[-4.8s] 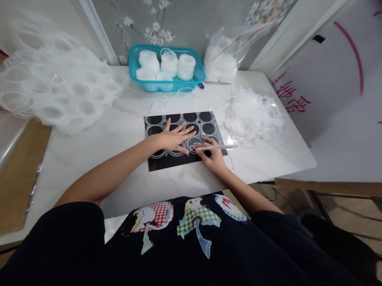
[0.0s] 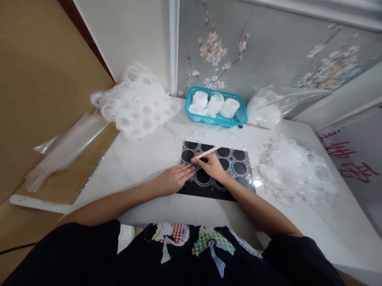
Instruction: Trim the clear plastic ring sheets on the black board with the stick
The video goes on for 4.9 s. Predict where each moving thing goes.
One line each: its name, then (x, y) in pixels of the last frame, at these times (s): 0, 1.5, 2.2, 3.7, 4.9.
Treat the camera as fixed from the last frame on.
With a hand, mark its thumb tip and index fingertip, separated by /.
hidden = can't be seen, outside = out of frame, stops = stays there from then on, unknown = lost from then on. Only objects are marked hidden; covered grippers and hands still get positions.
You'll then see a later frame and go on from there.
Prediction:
white craft knife stick: (207, 153) (228, 160) (228, 161) (229, 184) (261, 172)
left hand: (185, 178)/(195, 173) (195, 182)/(204, 178) (206, 189)/(213, 178) (219, 200)/(219, 177) (229, 196)/(232, 178)
right hand: (192, 159)/(193, 161) (208, 164)/(208, 168) (209, 164)/(208, 167) (226, 167)/(221, 169) (242, 167)/(237, 169)

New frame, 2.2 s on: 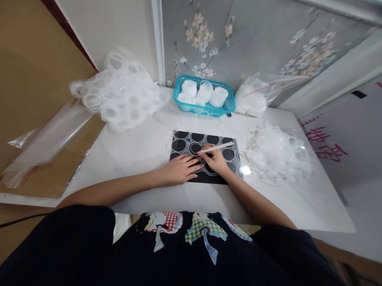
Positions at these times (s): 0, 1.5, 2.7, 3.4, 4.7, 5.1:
white craft knife stick: (216, 148) (217, 170) (246, 157) (242, 161) (261, 159) (259, 159)
left hand: (196, 176)/(202, 166) (208, 186)/(209, 164) (218, 182)/(221, 165) (217, 183)/(222, 166) (230, 184)/(235, 164) (230, 184)/(236, 164)
right hand: (198, 152)/(197, 155) (214, 155)/(210, 157) (229, 153)/(224, 156) (226, 157)/(221, 157) (243, 155)/(238, 158) (242, 155)/(237, 157)

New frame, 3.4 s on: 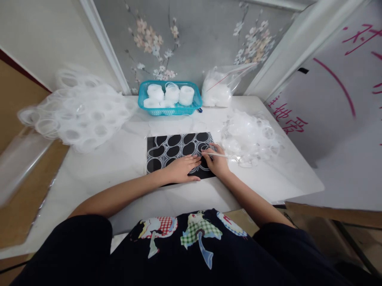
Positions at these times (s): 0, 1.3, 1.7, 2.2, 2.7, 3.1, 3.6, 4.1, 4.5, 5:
white craft knife stick: (218, 154) (234, 148) (233, 149) (278, 126) (243, 161) (236, 164) (239, 163) (230, 170) (272, 153) (227, 168)
left hand: (200, 181)/(202, 163) (212, 178)/(215, 158) (212, 178)/(215, 158) (213, 177)/(215, 159) (217, 167)/(224, 155) (220, 168)/(221, 167) (212, 179)/(216, 171) (213, 182)/(217, 171) (209, 186)/(215, 170) (202, 187)/(205, 175)
right hand: (203, 154)/(199, 155) (218, 148)/(215, 152) (217, 149)/(214, 151) (252, 126)/(246, 128) (231, 161)/(231, 164) (229, 167)/(228, 173) (222, 162)/(218, 165) (219, 167)/(215, 165) (249, 144)/(243, 145) (210, 168)/(206, 170)

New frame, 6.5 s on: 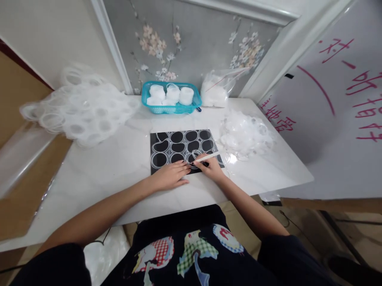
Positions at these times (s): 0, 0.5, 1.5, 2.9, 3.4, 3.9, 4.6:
white craft knife stick: (206, 158) (206, 160) (240, 130) (192, 180) (209, 137) (185, 153) (183, 157)
clear plastic ring sheet: (183, 149) (183, 149) (183, 149) (183, 149) (181, 154) (178, 158) (178, 158)
left hand: (189, 183)/(192, 172) (189, 183)/(194, 174) (189, 193)/(193, 176) (185, 194)/(182, 177) (180, 190)/(177, 182) (170, 179)/(166, 177) (174, 188)/(171, 177)
right hand: (194, 162)/(195, 167) (195, 165)/(195, 168) (221, 132)/(217, 135) (181, 174)/(179, 176) (193, 138)/(197, 142) (169, 164)/(171, 166) (169, 168)/(169, 170)

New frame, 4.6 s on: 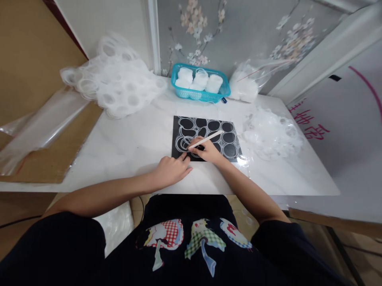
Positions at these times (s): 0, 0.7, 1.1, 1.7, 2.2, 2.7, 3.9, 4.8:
white craft knife stick: (205, 140) (241, 102) (223, 99) (234, 79) (243, 79) (282, 67) (342, 72) (187, 113)
clear plastic ring sheet: (206, 137) (206, 137) (206, 137) (206, 137) (206, 137) (206, 137) (277, 117) hidden
bunch of translucent plastic rings: hidden hidden (200, 108) hidden hidden hidden hidden (201, 91)
left hand: (190, 169)/(187, 159) (187, 162)/(184, 159) (184, 112)/(180, 119) (216, 66)/(207, 98) (225, 74)/(212, 73) (203, 55)/(204, 46) (195, 81)/(189, 56) (214, 100)/(207, 69)
right hand: (188, 149)/(188, 150) (216, 104)/(214, 107) (205, 96)/(207, 96) (210, 93)/(210, 98) (219, 102)/(216, 110) (236, 75)/(235, 80) (299, 92)/(300, 96) (217, 67)/(190, 81)

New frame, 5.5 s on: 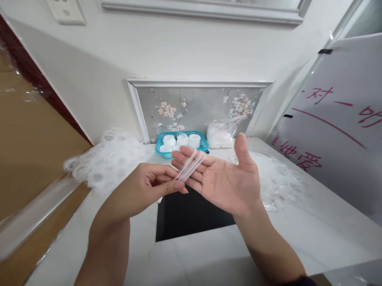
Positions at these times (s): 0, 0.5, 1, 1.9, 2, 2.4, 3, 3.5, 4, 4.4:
white craft knife stick: (161, 198) hidden hidden hidden hidden (162, 189) hidden hidden hidden hidden
bunch of translucent plastic rings: (191, 166) (189, 185) (194, 178) (199, 174) (199, 172) (186, 169) (185, 178) (188, 183) stops
left hand: (187, 183)/(186, 191) (179, 206)/(185, 209) (186, 206)/(198, 202) (196, 197)/(200, 200) (194, 191)/(197, 193) (173, 179)/(182, 156) (196, 195)/(197, 170) (194, 193)/(197, 197) (192, 192)/(195, 199) (190, 192)/(195, 201)
right hand: (237, 135)/(179, 149) (249, 140)/(176, 164) (243, 139)/(188, 157) (237, 137)/(189, 158) (232, 141)/(193, 161) (188, 201)/(184, 203) (185, 218)/(166, 190) (213, 170)/(181, 162) (200, 182)/(184, 162) (200, 181)/(184, 160)

